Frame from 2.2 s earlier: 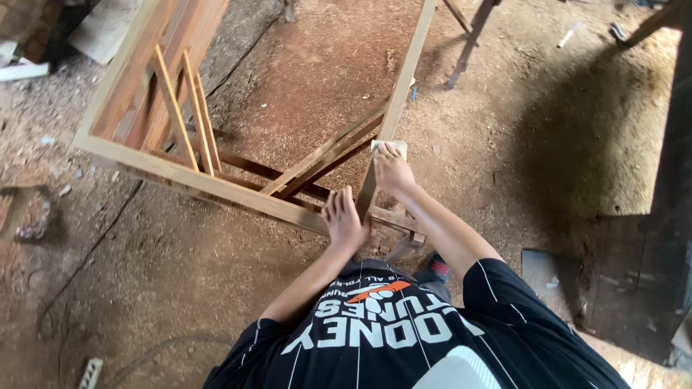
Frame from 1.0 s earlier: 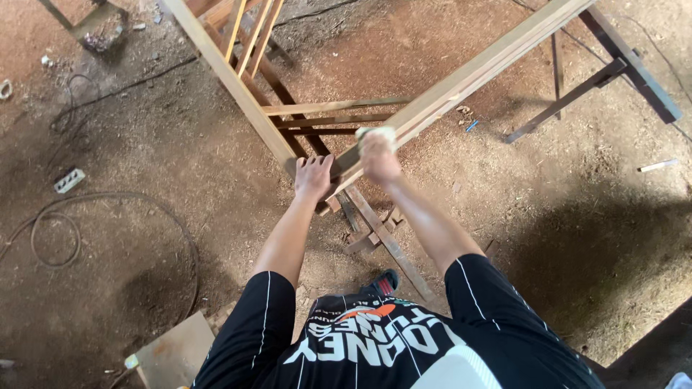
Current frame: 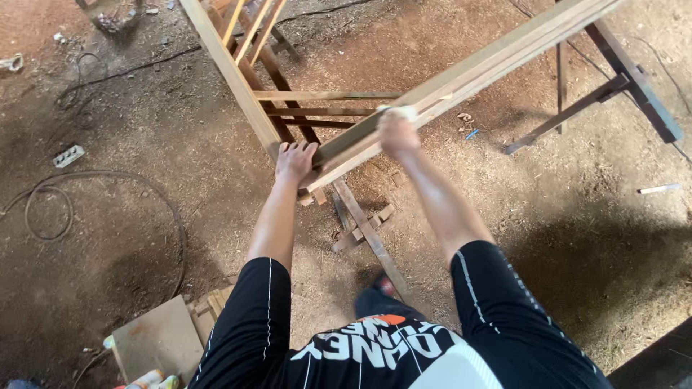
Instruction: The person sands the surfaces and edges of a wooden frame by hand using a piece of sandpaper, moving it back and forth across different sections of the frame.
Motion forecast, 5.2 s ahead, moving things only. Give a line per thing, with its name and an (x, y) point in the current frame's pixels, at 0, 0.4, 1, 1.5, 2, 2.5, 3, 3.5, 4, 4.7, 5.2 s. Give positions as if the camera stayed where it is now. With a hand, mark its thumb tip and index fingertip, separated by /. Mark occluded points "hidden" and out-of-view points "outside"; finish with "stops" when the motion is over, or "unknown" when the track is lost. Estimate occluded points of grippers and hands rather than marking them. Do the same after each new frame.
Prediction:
folded piece of sandpaper: (397, 113) (392, 115) (382, 118) (374, 106) (371, 111) (350, 119) (349, 125) (364, 116) (401, 93) (451, 72) (467, 59)
left hand: (315, 165)/(313, 154) (318, 162)/(313, 147) (330, 163)/(313, 146) (328, 162)/(310, 146) (325, 163)/(309, 150) (330, 160)/(310, 150) (331, 159)/(312, 147) (334, 159)/(316, 138) (371, 88)/(362, 92) (407, 96)/(381, 89) (412, 93)/(382, 90)
right hand: (383, 127)/(385, 128) (380, 130)/(378, 121) (383, 136)/(373, 131) (378, 128)/(366, 125) (371, 126)/(359, 125) (358, 132)/(342, 130) (357, 138)/(346, 135) (377, 129)/(367, 127) (404, 103)/(393, 103) (456, 90)/(443, 87) (467, 74)/(455, 70)

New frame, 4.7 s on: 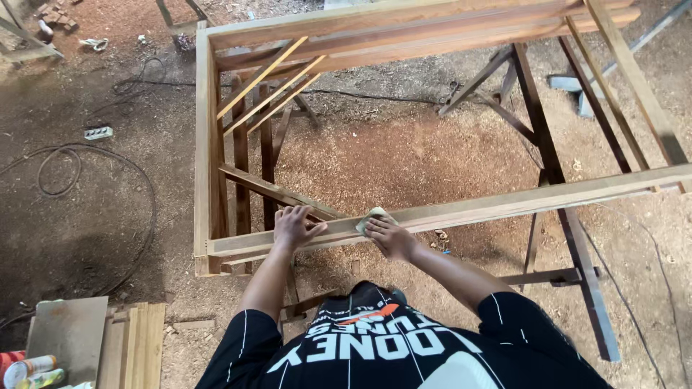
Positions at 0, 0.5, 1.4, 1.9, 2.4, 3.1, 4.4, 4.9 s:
folded piece of sandpaper: (373, 218) (392, 212) (432, 205) (443, 203) (457, 200) (474, 190) (487, 191) (511, 187)
left hand: (324, 224)/(309, 208) (329, 224)/(312, 208) (390, 202)/(378, 200) (407, 209)/(382, 198) (407, 210)/(384, 200) (402, 208)/(383, 204) stops
right hand: (369, 236)/(363, 227) (386, 225)/(379, 216) (423, 221)/(417, 209) (436, 218)/(430, 207) (462, 204)/(455, 191) (470, 194)/(468, 200) (485, 199)/(482, 185) (499, 191)/(493, 189)

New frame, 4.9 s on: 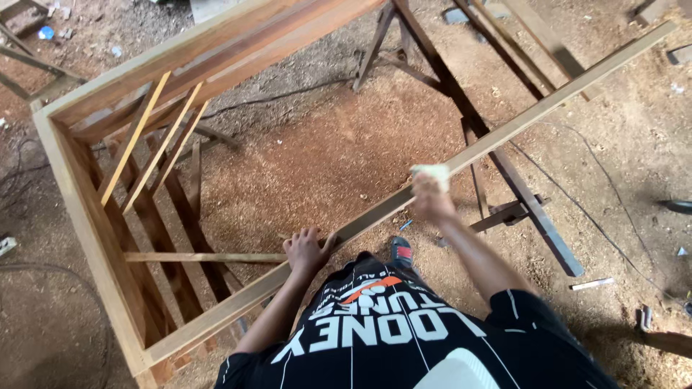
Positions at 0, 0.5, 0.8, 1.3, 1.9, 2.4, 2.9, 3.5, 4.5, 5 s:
folded piece of sandpaper: (430, 175) (447, 158) (473, 153) (501, 133) (503, 123) (503, 127) (510, 116) (509, 122) (534, 103) (548, 94)
left hand: (334, 234)/(318, 234) (401, 202)/(385, 191) (409, 198)/(391, 196) (411, 196)/(389, 189) (412, 195)/(391, 193) (408, 196)/(388, 196) (407, 195)/(387, 191) (427, 183)/(413, 171) (478, 144)/(454, 146) (482, 144)/(455, 145)
right hand: (419, 184)/(415, 182) (440, 169)/(441, 154) (461, 164)/(455, 155) (489, 142)/(494, 130) (495, 129)/(503, 122) (490, 133)/(485, 131) (497, 121)/(496, 121) (501, 128)/(497, 126) (528, 113)/(519, 106) (538, 104)/(531, 99)

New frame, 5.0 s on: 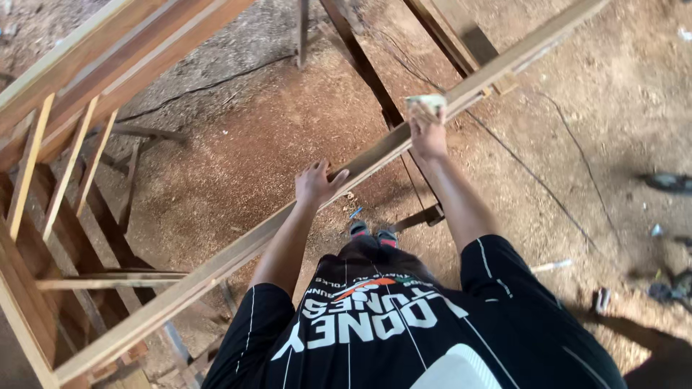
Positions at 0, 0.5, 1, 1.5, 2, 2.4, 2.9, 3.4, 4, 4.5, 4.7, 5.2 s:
folded piece of sandpaper: (426, 106) (429, 102) (444, 94) (461, 82) (492, 62) (512, 49) (492, 63) (500, 62) (555, 25) (564, 16) (554, 24) (557, 19)
left hand: (346, 172)/(326, 170) (340, 169)/(325, 167) (341, 169)/(328, 166) (393, 124)/(380, 121) (394, 121)/(371, 121) (392, 121)/(372, 133) (412, 124)/(381, 130) (411, 119)/(382, 136) (410, 121)/(382, 134) (407, 121)/(379, 131) (407, 121)/(379, 132) (405, 124)/(380, 137)
right hand: (413, 119)/(410, 111) (417, 116)/(414, 106) (433, 105)/(428, 99) (451, 100)/(446, 92) (486, 79)/(477, 71) (504, 62)/(492, 56) (495, 79)/(479, 68) (498, 72)/(490, 63) (540, 43)/(527, 37) (551, 31)/(540, 26) (546, 35)/(531, 30) (547, 38)/(536, 29)

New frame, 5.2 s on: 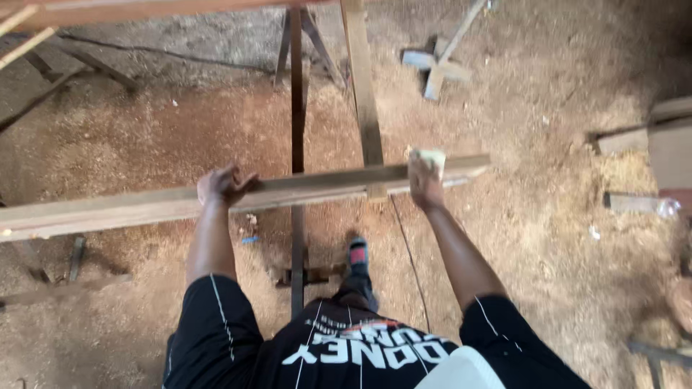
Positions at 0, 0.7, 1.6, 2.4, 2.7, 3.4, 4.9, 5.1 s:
folded piece of sandpaper: (428, 160) (461, 153) (477, 153) (489, 146) (498, 150) (499, 145) outside outside
left hand: (259, 177)/(239, 176) (257, 174)/(240, 171) (382, 168)/(378, 156) (438, 138)/(430, 140) (439, 140)/(433, 141) (445, 141)/(429, 141) (489, 18)/(468, 19) (487, 7)/(467, 7)
right hand: (414, 171)/(413, 158) (447, 162)/(446, 146) (465, 166)/(456, 153) (488, 166)/(480, 160) (495, 167)/(488, 160) (505, 161)/(492, 161) outside outside

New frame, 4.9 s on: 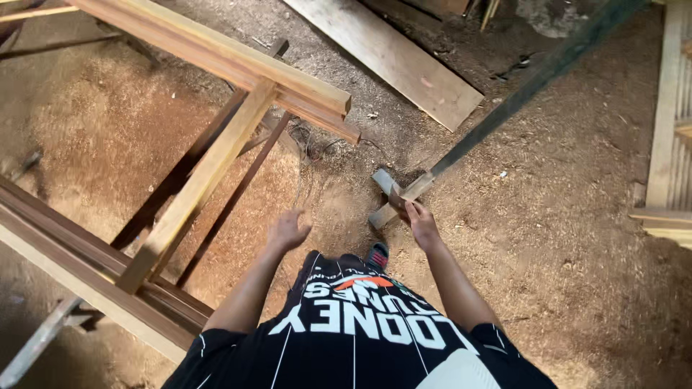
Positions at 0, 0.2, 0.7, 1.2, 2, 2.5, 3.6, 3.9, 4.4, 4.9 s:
folded piece of sandpaper: (400, 202) (395, 179) (351, 69) (333, 82) (296, 62) (293, 59) (283, 46) (290, 49) (293, 46) (286, 40)
left hand: (311, 225)/(302, 211) (320, 213)/(310, 199) (289, 180)/(272, 175) (249, 128)/(214, 121) (249, 116)/(213, 110) (332, 97)/(293, 91) (341, 85)/(308, 86) (340, 82)/(309, 79) (340, 87)/(308, 86) (340, 81)/(306, 86)
right hand: (408, 203)/(400, 201) (400, 178)/(396, 173) (360, 78)/(355, 65) (338, 93)/(333, 83) (302, 73)/(295, 64) (303, 73)/(293, 66) (293, 59)/(282, 62) (284, 51)/(283, 51) (304, 46)/(300, 53) (291, 38)/(293, 43)

